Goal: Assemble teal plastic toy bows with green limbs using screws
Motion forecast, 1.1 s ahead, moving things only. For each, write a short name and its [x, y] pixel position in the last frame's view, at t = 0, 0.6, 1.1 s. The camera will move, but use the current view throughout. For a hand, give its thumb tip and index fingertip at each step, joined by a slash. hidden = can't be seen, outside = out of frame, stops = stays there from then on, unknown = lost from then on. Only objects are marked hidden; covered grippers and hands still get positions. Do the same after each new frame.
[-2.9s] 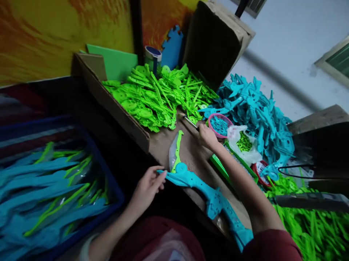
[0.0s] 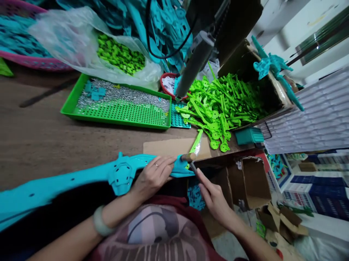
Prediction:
small mallet with black handle: [194, 169] [42, 135] [52, 137]
assembled teal toy bow with green limbs: [121, 174] [120, 176] [128, 181]
left hand: [173, 172]/[174, 170] [79, 189]/[76, 167] [74, 198]/[82, 180]
right hand: [205, 189]/[199, 172] [77, 126]/[74, 114] [151, 180]/[151, 172]

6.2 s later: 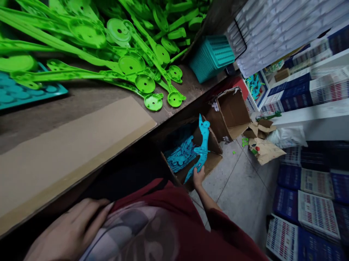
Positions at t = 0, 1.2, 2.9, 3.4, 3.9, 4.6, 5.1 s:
teal bow half shell with wires: [202, 151] [214, 151] hidden hidden hidden hidden hidden

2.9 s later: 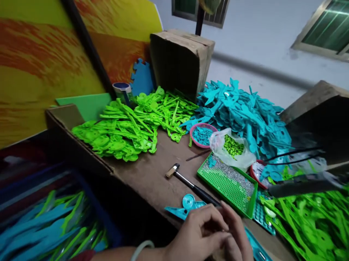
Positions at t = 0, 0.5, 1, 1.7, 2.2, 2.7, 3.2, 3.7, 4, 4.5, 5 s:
teal bow half shell with wires: [232, 226] [229, 228] [227, 230] [236, 233] stops
green plastic bow limb: hidden hidden hidden outside outside outside outside [210, 247] [206, 217] [218, 222] [237, 250]
left hand: [232, 240]/[225, 237] [173, 170]/[168, 169] unknown

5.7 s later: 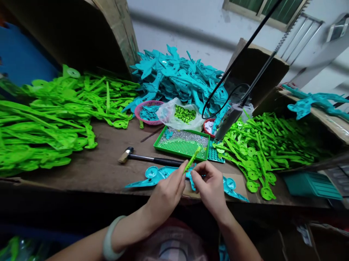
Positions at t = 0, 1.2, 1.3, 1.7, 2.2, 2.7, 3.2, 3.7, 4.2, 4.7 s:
teal bow half shell with wires: [191, 177] [191, 177] [191, 177] [191, 177] [191, 177] [191, 177] [186, 170] [187, 172] [187, 172] [185, 174]
green plastic bow limb: [185, 171] [183, 178] [184, 178] [180, 180] [158, 184] [146, 175] [115, 172] [131, 170] [127, 170] [123, 170]
left hand: [185, 178]/[191, 161] [182, 183]/[190, 172] [182, 184]/[190, 172] [180, 181]/[189, 184] [161, 163]/[169, 172] [140, 153]/[153, 161] [111, 150]/[120, 158] [131, 154]/[133, 163] [124, 156]/[126, 165] [122, 159]/[124, 166]
right hand: [192, 170]/[193, 174] [188, 177]/[186, 178] [188, 177]/[186, 179] [183, 178]/[182, 181] [175, 187]/[172, 179] [155, 169]/[156, 161] [158, 175]/[158, 170] [159, 176]/[159, 182] [158, 179]/[154, 180] [134, 176]/[134, 178]

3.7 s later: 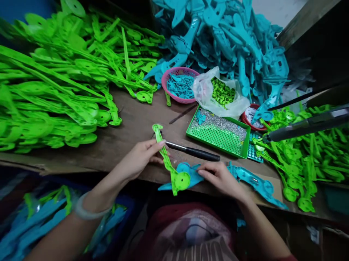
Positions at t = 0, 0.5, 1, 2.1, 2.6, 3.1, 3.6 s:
teal bow half shell with wires: [229, 172] [232, 174] [232, 179] stops
left hand: [169, 143]/[167, 150] [160, 144]/[159, 151] [161, 150]/[160, 155] [165, 150]/[164, 151] [178, 165]/[175, 163] [179, 168]/[174, 166] [178, 166]/[172, 165]
right hand: [199, 173]/[196, 178] [199, 177]/[192, 175] [175, 172]/[174, 172] [178, 170]/[184, 177] [180, 170]/[183, 174] [182, 170]/[183, 174] [181, 173]/[180, 175]

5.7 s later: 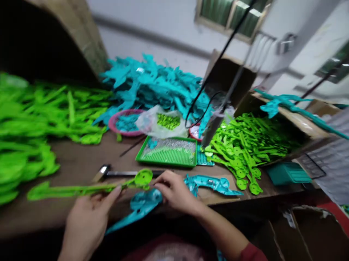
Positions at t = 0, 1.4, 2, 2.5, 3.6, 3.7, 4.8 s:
small mallet with black handle: hidden [124, 168] [119, 149] stops
teal bow half shell with wires: [189, 184] [155, 184] [155, 184] [155, 184] [163, 180] [166, 183] [176, 179]
green plastic bow limb: [95, 189] [120, 202] [121, 196] [126, 193] [129, 194] [133, 191] [137, 185]
left hand: [127, 187]/[123, 188] [127, 202]/[126, 199] [128, 205]/[130, 197] [127, 202]/[135, 201] [147, 209]/[147, 201] [147, 209]/[151, 200] [160, 201]/[167, 197]
right hand: [154, 186]/[153, 189] [110, 169]/[113, 171] [144, 202]/[139, 202] [147, 204]/[142, 207] [164, 199]/[157, 198] [166, 201]/[159, 201] [176, 192]/[171, 194]

